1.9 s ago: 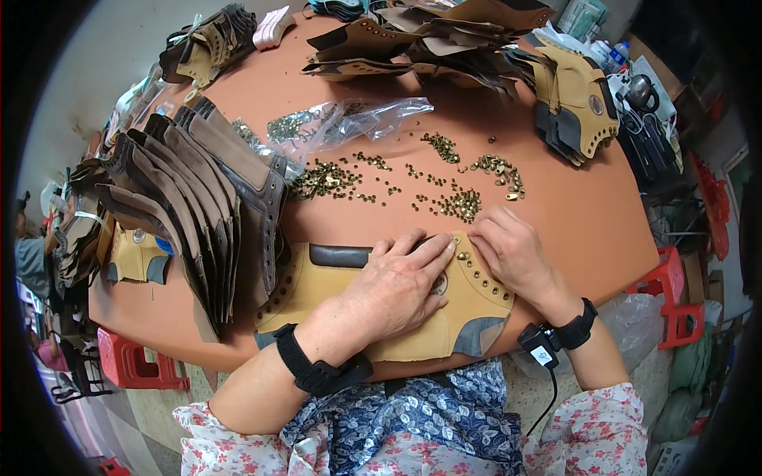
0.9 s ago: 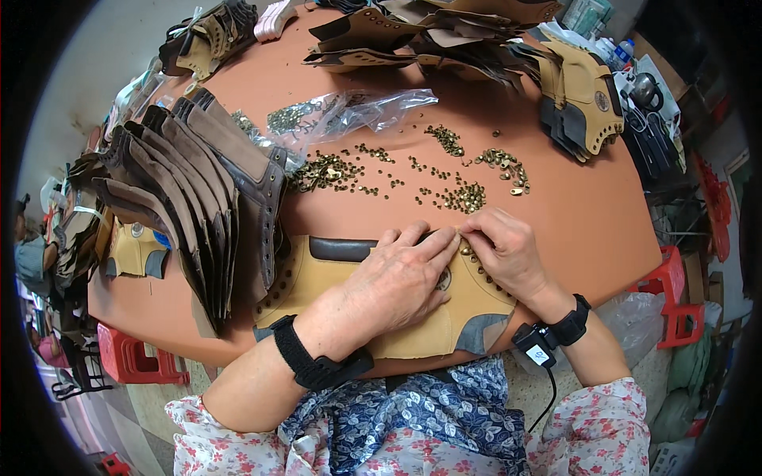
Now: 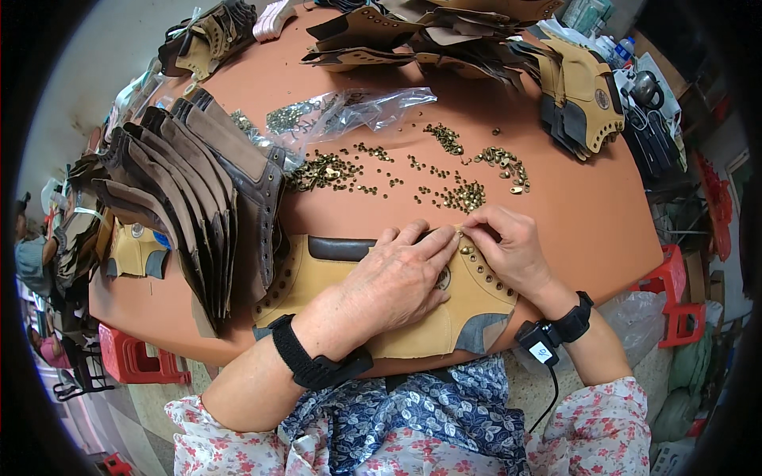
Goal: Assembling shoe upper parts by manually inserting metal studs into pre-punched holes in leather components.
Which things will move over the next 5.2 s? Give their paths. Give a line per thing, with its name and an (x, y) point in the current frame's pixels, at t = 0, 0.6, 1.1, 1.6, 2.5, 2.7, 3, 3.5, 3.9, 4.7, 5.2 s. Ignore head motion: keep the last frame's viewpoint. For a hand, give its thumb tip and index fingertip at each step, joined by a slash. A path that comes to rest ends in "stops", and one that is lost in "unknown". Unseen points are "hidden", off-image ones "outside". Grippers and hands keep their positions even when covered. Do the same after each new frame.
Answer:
brass lace hook: (466, 250) (466, 250) (466, 250) (466, 250) (466, 250) (466, 250) (465, 249) (464, 248) (463, 236) (456, 234) (456, 234)
brass lace hook: hidden hidden hidden hidden hidden hidden hidden hidden hidden (482, 205) (493, 226)
right hand: (470, 231)/(471, 225) (470, 231)/(470, 223) (472, 232)/(471, 225) (492, 233)/(492, 228) (477, 232)/(484, 228) (472, 231)/(476, 226) (468, 235)/(468, 227) (473, 248)/(469, 237) (477, 238)/(470, 229) (486, 208)/(490, 206) (496, 226)/(500, 223)

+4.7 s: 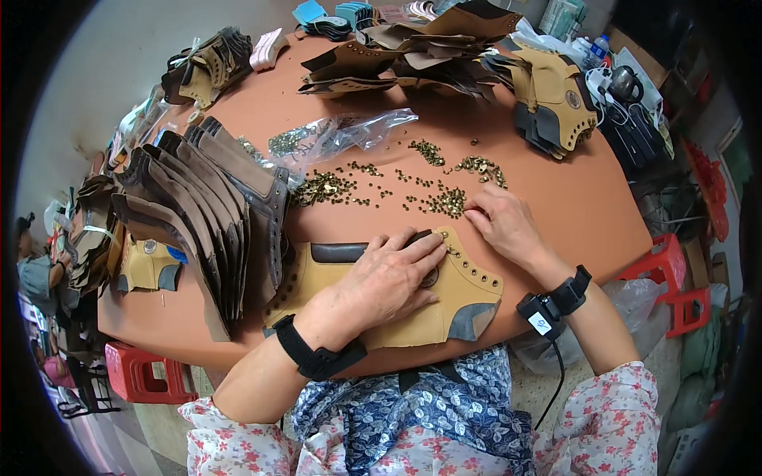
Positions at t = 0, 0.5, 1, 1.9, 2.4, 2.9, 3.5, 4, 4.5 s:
brass lace hook: (467, 209) (477, 226) (474, 241) (451, 250) (448, 250) (447, 250) hidden hidden hidden
left hand: (429, 300)/(442, 248) (429, 295)/(447, 253) (429, 293)/(442, 254) (439, 296)/(443, 253) (439, 295)/(442, 255) (434, 281)/(446, 257) (432, 258)/(434, 250) (432, 255)/(432, 246) (433, 248)/(432, 241)
right hand: (470, 211)/(474, 210) (480, 226)/(484, 223) (481, 239)/(484, 238) (463, 247)/(462, 241) (459, 248)/(460, 244) (464, 247)/(467, 244) unknown

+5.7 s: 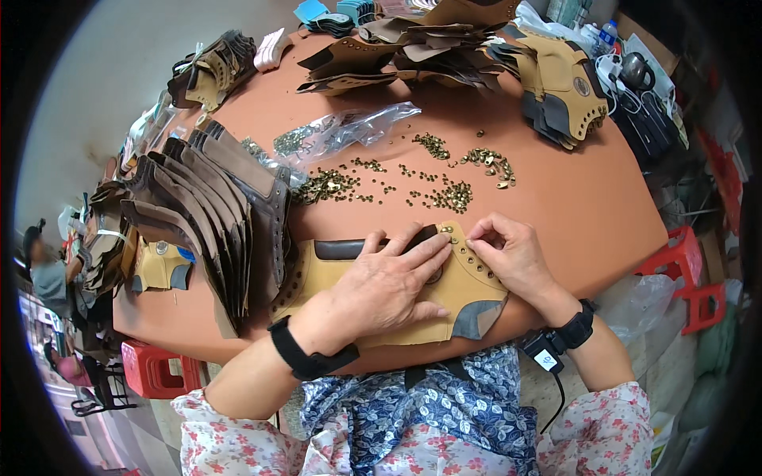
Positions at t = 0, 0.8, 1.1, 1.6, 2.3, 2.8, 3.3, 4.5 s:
left hand: (442, 315)/(445, 245) (455, 302)/(448, 245) (453, 300)/(447, 248) (452, 296)/(446, 248) (453, 295)/(447, 246) (452, 295)/(451, 247) (448, 286)/(452, 245) (388, 344)/(375, 278)
right hand: (473, 241)/(474, 238) (469, 238)/(471, 235) (470, 238)/(471, 235) (466, 238)/(469, 237) (465, 241)/(467, 241) (472, 258)/(464, 249) (481, 252)/(471, 232) (476, 249)/(459, 226)

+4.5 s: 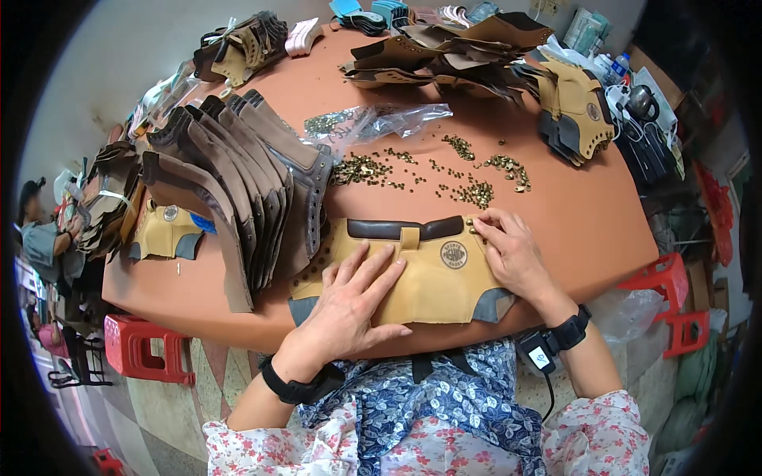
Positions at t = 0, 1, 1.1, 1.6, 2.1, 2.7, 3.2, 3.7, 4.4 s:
tan leather shoe upper with black collar: (407, 273) (409, 272) (409, 272) (409, 272) (409, 272) (409, 272) (414, 278) (494, 264) (510, 264)
left hand: (406, 327)/(401, 261) (396, 325)/(409, 271) (396, 325)/(408, 271) (394, 325)/(408, 272) (394, 325)/(406, 271) (395, 326)/(405, 272) (402, 323)/(409, 272) (516, 306)/(513, 259) (414, 213)/(414, 198)
right hand: (491, 245)/(478, 223) (474, 213)/(476, 211) (475, 212)/(477, 210) (484, 220)/(486, 215) (482, 235)/(481, 227) (488, 241)/(492, 233) (494, 240)/(499, 228) (538, 265)/(543, 238) (492, 268)/(493, 244)

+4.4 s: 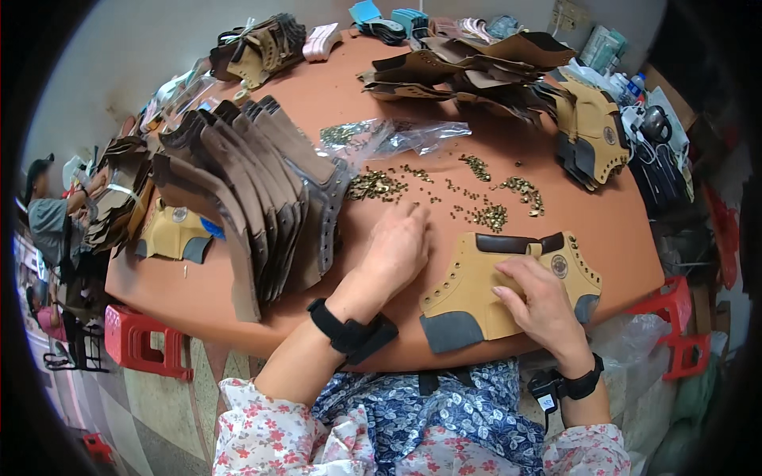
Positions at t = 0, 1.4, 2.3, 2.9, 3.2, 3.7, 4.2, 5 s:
brass lace hook: hidden (385, 237) (430, 241) (458, 243) (458, 243) (463, 241) stops
left hand: (424, 232)/(425, 216) (370, 249)/(374, 227) (402, 241)/(400, 235) (448, 239)/(450, 235) (448, 243)/(451, 235) (454, 243)/(454, 237) stops
right hand: (500, 292)/(502, 268) (493, 284)/(495, 263) (491, 286)/(495, 264) (490, 290)/(494, 264) (489, 289)/(493, 263) (481, 227)/(482, 222) (472, 222)/(476, 218) (473, 236)/(471, 232)

